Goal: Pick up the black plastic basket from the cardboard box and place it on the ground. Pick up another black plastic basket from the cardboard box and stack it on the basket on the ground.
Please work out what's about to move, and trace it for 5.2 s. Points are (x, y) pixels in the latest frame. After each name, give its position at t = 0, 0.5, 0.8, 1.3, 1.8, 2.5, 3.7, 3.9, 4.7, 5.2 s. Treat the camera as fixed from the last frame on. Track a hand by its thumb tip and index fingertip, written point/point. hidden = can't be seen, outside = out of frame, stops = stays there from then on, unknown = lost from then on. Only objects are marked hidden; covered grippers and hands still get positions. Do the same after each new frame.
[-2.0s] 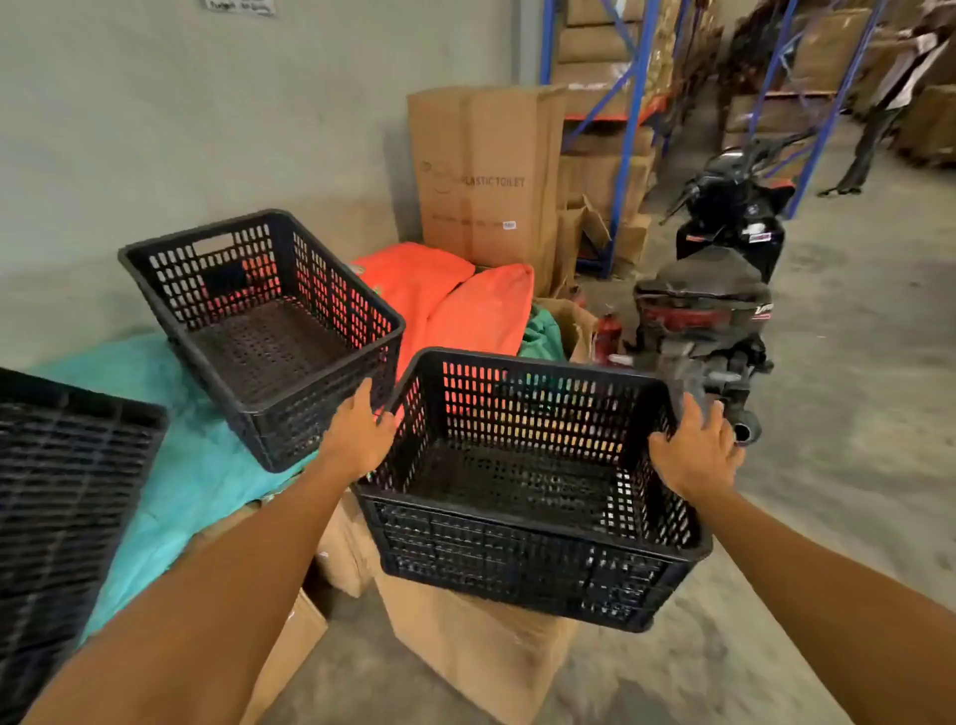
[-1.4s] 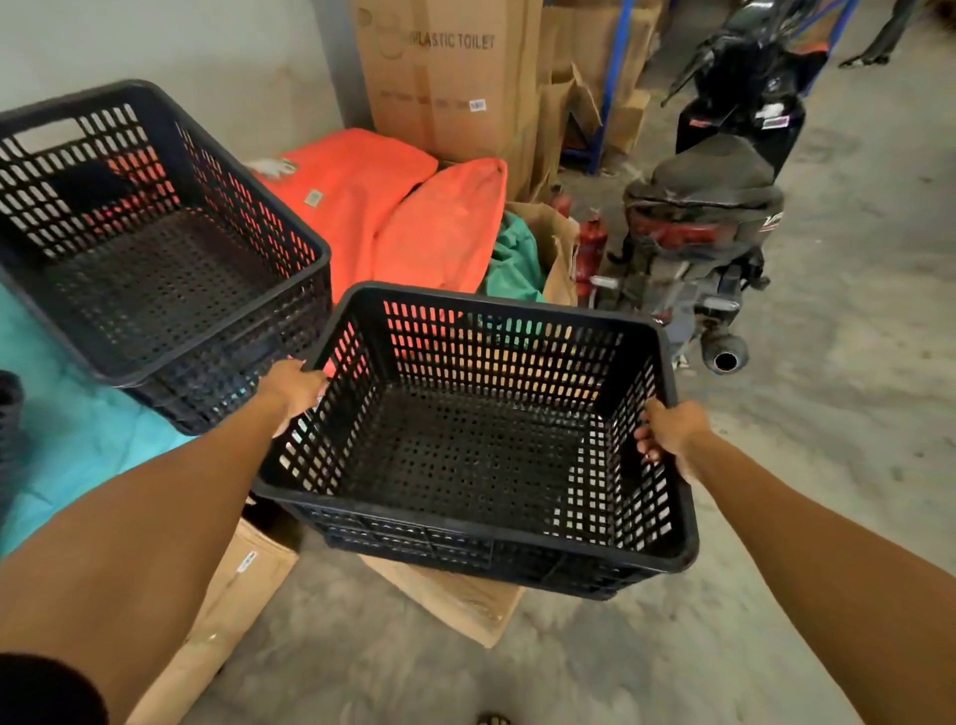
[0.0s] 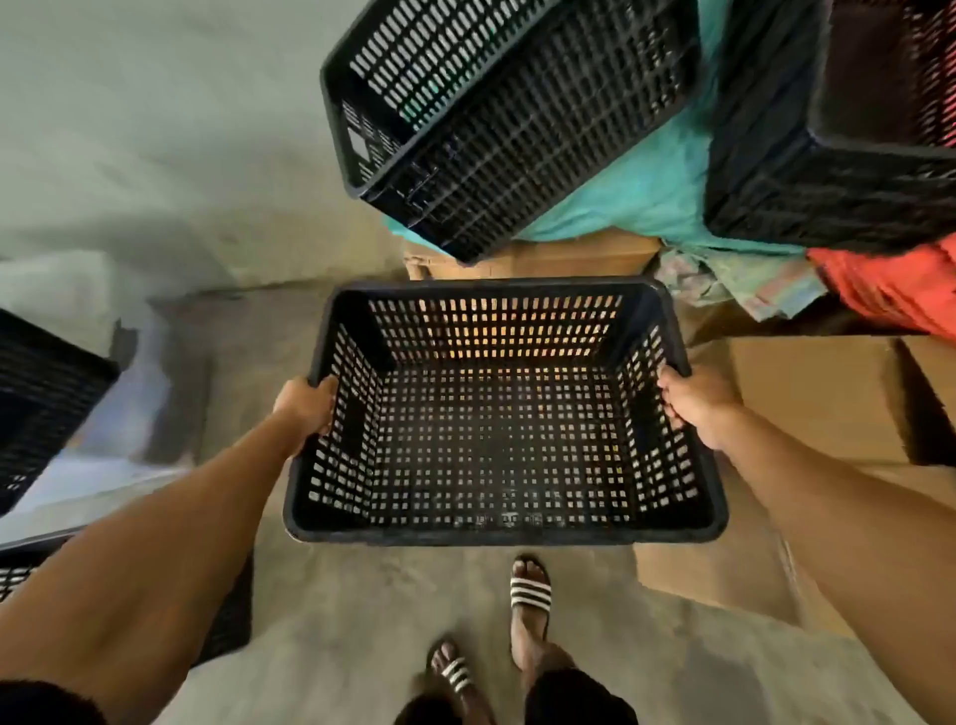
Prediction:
black plastic basket: (503, 414) (482, 421) (476, 433) (473, 433) (464, 368) (464, 368) (464, 368) (464, 368) hidden hidden
black plastic basket: (500, 97) (500, 97) (500, 97) (500, 97) (500, 97) (483, 53) (487, 120) (452, 175) (461, 388) (475, 420)
left hand: (332, 376)/(327, 399) (369, 437)/(375, 435) (381, 454)/(384, 453) (392, 463)/(390, 458) (406, 415)/(398, 409) (345, 161)/(328, 161) (284, 99)/(285, 132) (249, 143)/(255, 173) (308, 365)/(311, 381) (354, 414)/(357, 419)
right hand: (662, 368)/(662, 385) (590, 412)/(590, 416) (568, 435)/(570, 437) (559, 440)/(577, 432) (542, 421)/(549, 416) outside (653, 13)/(656, 16) (612, 61)/(618, 70) (586, 325)/(594, 341) (577, 381)/(580, 387)

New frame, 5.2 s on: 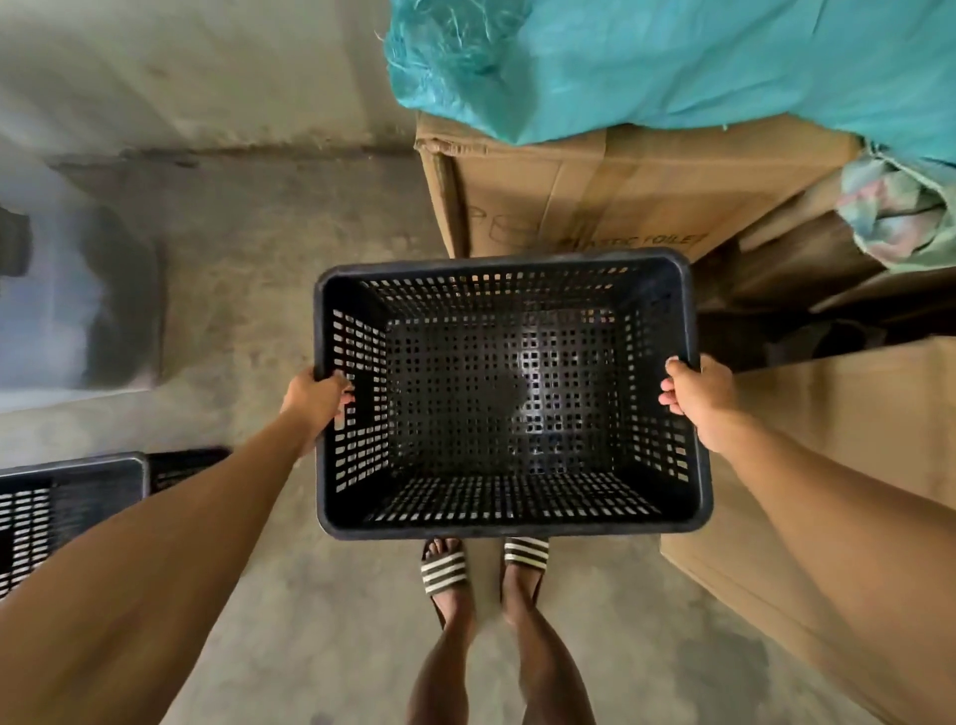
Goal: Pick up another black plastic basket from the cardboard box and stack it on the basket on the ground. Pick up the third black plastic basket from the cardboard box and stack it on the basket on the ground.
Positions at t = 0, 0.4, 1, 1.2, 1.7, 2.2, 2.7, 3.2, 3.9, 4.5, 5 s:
black plastic basket: (511, 395) (516, 411) (513, 424) (508, 423) (510, 413) (530, 334) stops
left hand: (341, 376)/(345, 379) (347, 374)/(358, 388) (346, 381)/(353, 397) (348, 384)/(341, 398) (365, 395)/(335, 343) (370, 431)/(335, 375) (372, 495)/(355, 435) (400, 499)/(377, 429) (712, 229)/(754, 52) outside unknown
right hand: (670, 360)/(670, 366) (676, 397)/(686, 386) (675, 405)/(685, 397) (672, 394)/(692, 386) (661, 362)/(701, 318) (660, 397)/(710, 353) (653, 474)/(696, 433) (654, 475)/(691, 444) outside outside outside

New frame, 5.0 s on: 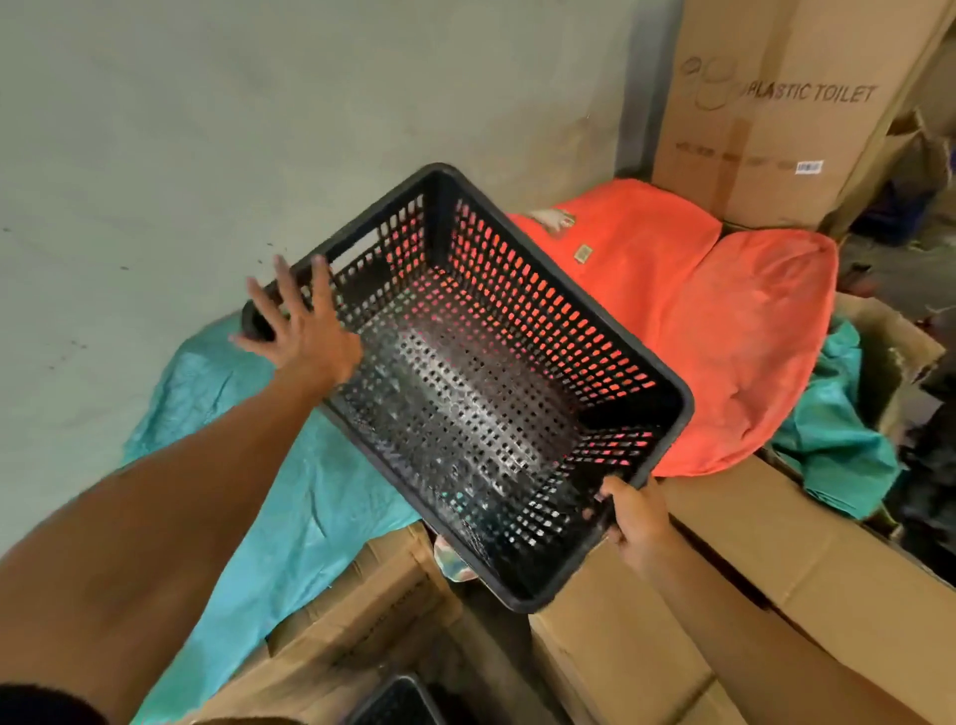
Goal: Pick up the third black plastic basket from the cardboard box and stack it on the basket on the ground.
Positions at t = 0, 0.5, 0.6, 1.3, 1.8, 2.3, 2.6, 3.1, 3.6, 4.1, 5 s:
black plastic basket: (471, 386) (478, 399) (479, 401) (447, 467) outside outside outside outside outside outside outside
left hand: (348, 344)/(316, 262) (331, 298)/(315, 268) (337, 289)/(319, 266) (273, 332)/(249, 346) outside outside outside outside outside outside outside
right hand: (600, 490)/(608, 478) (608, 507)/(605, 489) (609, 507)/(613, 493) (641, 479)/(647, 504) (475, 527)/(476, 566) (368, 711)/outside outside outside outside/(437, 712) (307, 685)/(316, 607) outside/(302, 695)

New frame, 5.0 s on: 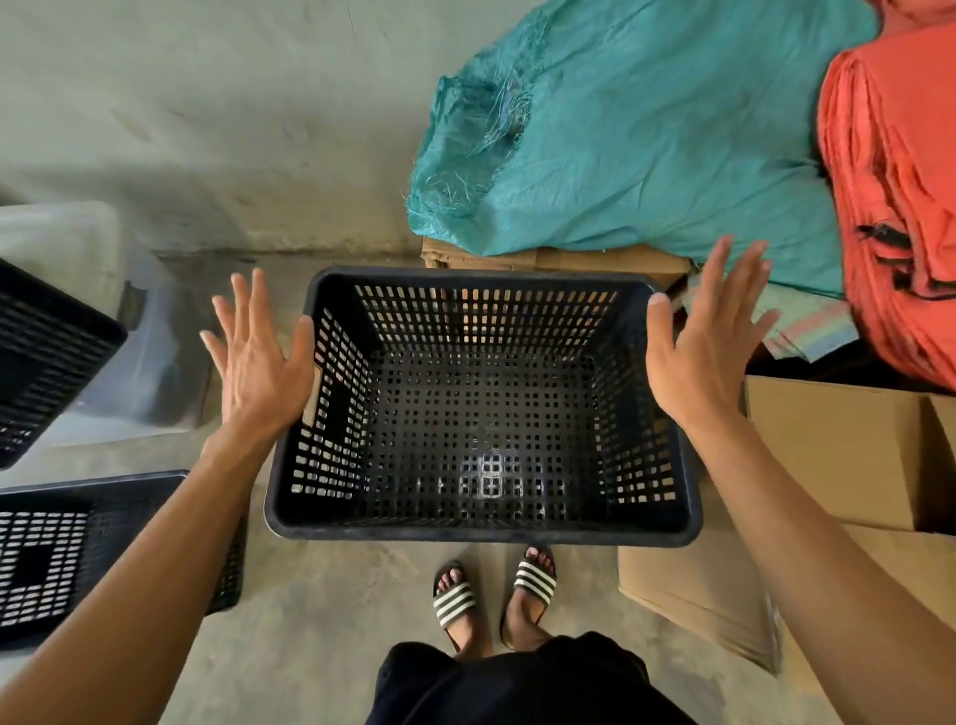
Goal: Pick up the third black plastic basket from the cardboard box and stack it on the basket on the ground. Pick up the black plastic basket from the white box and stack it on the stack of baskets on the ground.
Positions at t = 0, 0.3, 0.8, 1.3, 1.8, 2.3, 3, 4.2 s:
black plastic basket: (90, 550) (90, 550) (90, 550) (90, 550) (90, 550) (90, 550) (90, 550) (14, 601)
left hand: (305, 319)/(253, 272) (322, 445)/(274, 401) (312, 434)/(276, 393) (199, 541)/(151, 521) outside outside outside outside
right hand: (663, 292)/(729, 239) (636, 428)/(679, 381) (596, 412)/(631, 366) (327, 466)/(329, 398) (18, 663)/(22, 587) outside/(20, 570) (91, 557)/(137, 539) (135, 564)/(137, 572)

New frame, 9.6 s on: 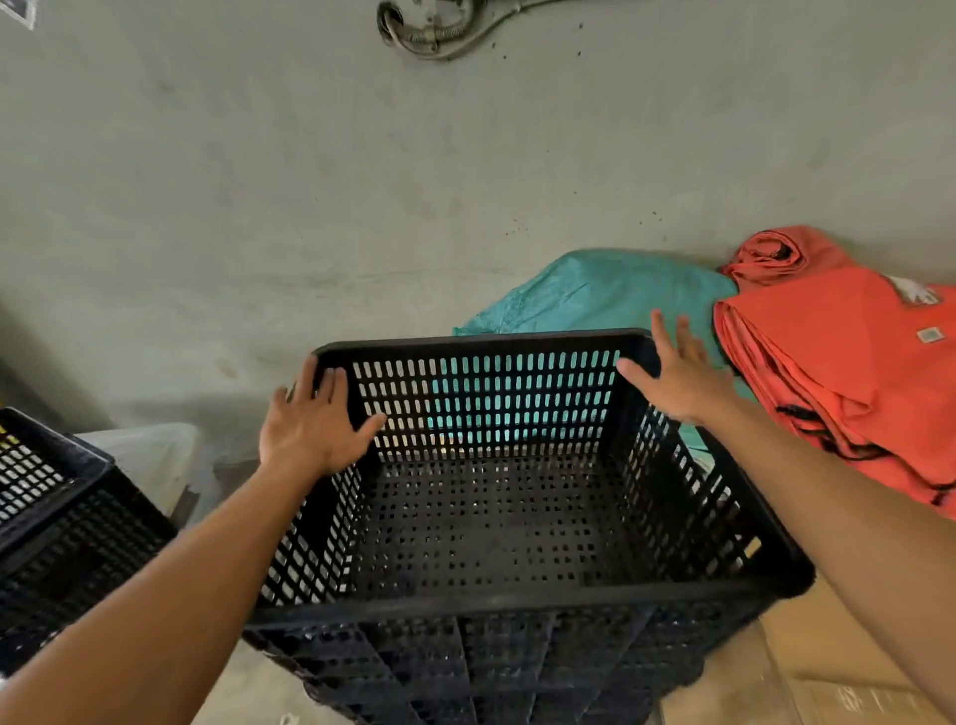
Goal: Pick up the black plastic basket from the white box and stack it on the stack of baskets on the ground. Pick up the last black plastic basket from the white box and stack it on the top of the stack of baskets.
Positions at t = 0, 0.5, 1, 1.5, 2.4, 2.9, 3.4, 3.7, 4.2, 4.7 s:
black plastic basket: (67, 523) (67, 523) (67, 523) (67, 523) (67, 523) (67, 523) (7, 526) (44, 532) (65, 540) (43, 551)
left hand: (377, 405)/(329, 360) (352, 392)/(322, 353) (407, 544)/(390, 484) (320, 503)/(332, 465) outside outside outside outside outside outside
right hand: (616, 366)/(657, 316) (621, 365)/(657, 317) (603, 467)/(633, 415) (482, 486)/(500, 437) outside outside (6, 519)/(13, 530) (43, 526)/(46, 531) (69, 520)/(58, 539) (76, 525)/(54, 545)

